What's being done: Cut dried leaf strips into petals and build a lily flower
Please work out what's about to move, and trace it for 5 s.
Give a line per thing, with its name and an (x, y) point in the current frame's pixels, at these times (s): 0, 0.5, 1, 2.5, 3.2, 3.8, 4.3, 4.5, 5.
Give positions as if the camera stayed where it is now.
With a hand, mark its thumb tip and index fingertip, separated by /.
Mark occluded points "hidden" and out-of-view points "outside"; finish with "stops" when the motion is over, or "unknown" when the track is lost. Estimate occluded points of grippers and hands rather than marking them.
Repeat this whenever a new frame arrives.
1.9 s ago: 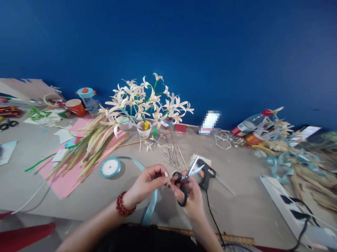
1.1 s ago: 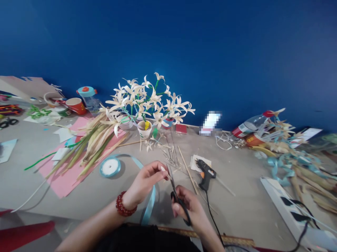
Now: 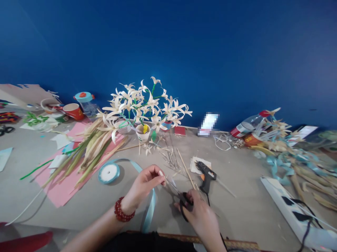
small cream dried-leaf petal: (163, 176) (165, 178) (167, 179) (164, 176) (173, 177) (173, 175) (169, 178) stops
left hand: (165, 175)/(164, 178) (166, 174)/(165, 174) (165, 174)/(165, 175) (155, 172)/(156, 175) (153, 172)/(157, 177) (158, 173)/(161, 176) (165, 181)/(166, 187) stops
right hand: (180, 202)/(187, 200) (186, 203)/(188, 202) (191, 173)/(189, 175) (172, 178)/(171, 181) (176, 179)/(174, 182) (178, 178)/(176, 180) (171, 180)/(169, 179) (173, 181)/(171, 183) (170, 180)/(169, 185)

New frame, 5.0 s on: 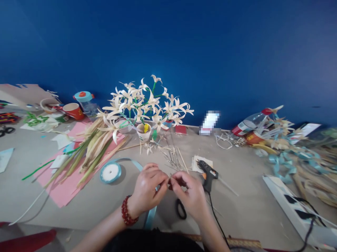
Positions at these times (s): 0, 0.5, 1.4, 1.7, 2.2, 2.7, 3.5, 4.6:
small cream dried-leaf petal: (170, 178) (170, 177) (171, 186) (172, 189) (173, 186) (171, 189) (172, 188) (169, 190)
left hand: (166, 180)/(168, 187) (164, 179)/(165, 185) (165, 184)/(172, 178) (172, 187)/(168, 192) (169, 187)/(171, 183) (166, 183)/(165, 189) (167, 191)/(172, 193) (159, 185)/(169, 177)
right hand: (172, 180)/(171, 184) (179, 179)/(177, 176) (177, 188)/(176, 194) (172, 189)/(175, 196) (179, 186)/(179, 192) (178, 190)/(179, 195) (173, 187)/(176, 195) (174, 192)/(176, 201)

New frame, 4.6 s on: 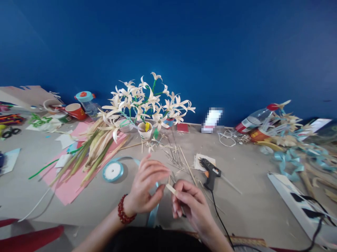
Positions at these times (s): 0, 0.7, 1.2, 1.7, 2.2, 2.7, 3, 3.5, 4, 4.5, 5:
small cream dried-leaf petal: (171, 189) (171, 190) (172, 183) (174, 183) (170, 183) (172, 178) (169, 181) (171, 185) (171, 186) (170, 189) (167, 194)
left hand: (161, 184)/(171, 176) (155, 178)/(162, 174) (165, 184)/(171, 185) (165, 184)/(166, 189) (166, 182)/(167, 188) (164, 180)/(164, 186) (164, 181)/(165, 187) (167, 183)/(165, 189) (168, 183)/(165, 189) (169, 188)/(166, 191) (163, 191)/(162, 195)
right hand: (176, 190)/(178, 200) (176, 193)/(178, 203) (176, 192)/(173, 182) (186, 181)/(184, 184) (172, 183)/(170, 187) (180, 184)/(179, 177) (172, 181)/(171, 184) (176, 189)/(168, 182) (174, 179)/(172, 185) (172, 186)/(173, 191) (181, 186)/(183, 191)

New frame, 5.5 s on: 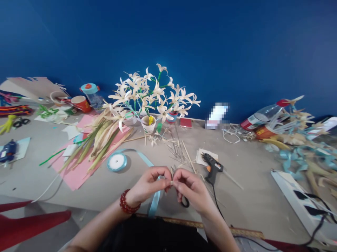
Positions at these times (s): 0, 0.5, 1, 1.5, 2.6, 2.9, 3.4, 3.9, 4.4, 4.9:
small cream dried-leaf petal: (172, 183) (177, 181) (182, 180) (178, 180) (174, 186) (178, 182) (175, 178) (172, 172) stops
left hand: (172, 182)/(169, 187) (164, 172)/(166, 177) (166, 173)/(164, 180) (174, 178)/(171, 179) (175, 183)/(172, 184) (164, 174)/(166, 178) (167, 177)/(173, 179) (166, 173)/(168, 178) (165, 170)/(165, 176) (165, 171)/(169, 173)
right hand: (172, 181)/(176, 186) (182, 176)/(183, 180) (185, 177)/(186, 180) (180, 178)/(179, 181) (174, 183)/(179, 188) (182, 178)/(184, 183) (176, 184)/(175, 175) (179, 174)/(176, 176) (175, 172)/(173, 175) (172, 172)/(172, 180)

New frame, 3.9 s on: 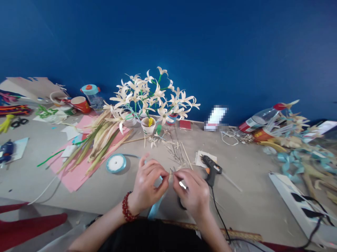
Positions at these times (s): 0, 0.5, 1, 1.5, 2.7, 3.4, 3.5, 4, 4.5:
small cream dried-leaf petal: (172, 174) (171, 172) (170, 173) (170, 177) (165, 169) (159, 158) (159, 158) hidden hidden
left hand: (165, 175)/(167, 180) (165, 172)/(165, 178) (165, 173)/(169, 174) (167, 177)/(168, 177) (164, 169)/(162, 173) (159, 157)/(157, 163) (160, 157)/(157, 162) (161, 147)/(161, 150) (164, 142)/(165, 145)
right hand: (178, 176)/(175, 178) (174, 174)/(172, 177) (172, 173)/(172, 181) (173, 176)/(174, 182) (177, 170)/(177, 175) (184, 181)/(184, 184) stops

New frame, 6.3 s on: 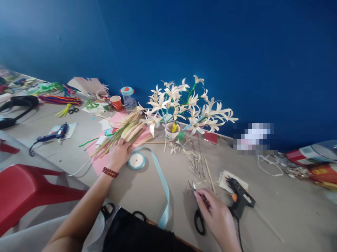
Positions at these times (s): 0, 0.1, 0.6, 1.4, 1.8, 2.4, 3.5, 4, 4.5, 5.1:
long greenish dried leaf strip: (117, 142) (118, 141) (144, 172) (190, 192) (191, 189) (190, 189) (240, 201) (216, 190) (200, 192) (204, 193)
left hand: (130, 146)/(130, 146) (132, 145)/(131, 146) (148, 171)/(146, 169) (189, 193)/(185, 198) (190, 195)/(184, 200) (184, 194)/(183, 198) unknown
right hand: (197, 194)/(196, 196) (199, 196)/(197, 197) (190, 197)/(186, 196) (191, 193)/(192, 198) (191, 193)/(193, 200) (190, 195)/(192, 201) (241, 199)/(246, 206) (212, 192)/(216, 198) (201, 191)/(200, 188) (207, 188)/(209, 203)

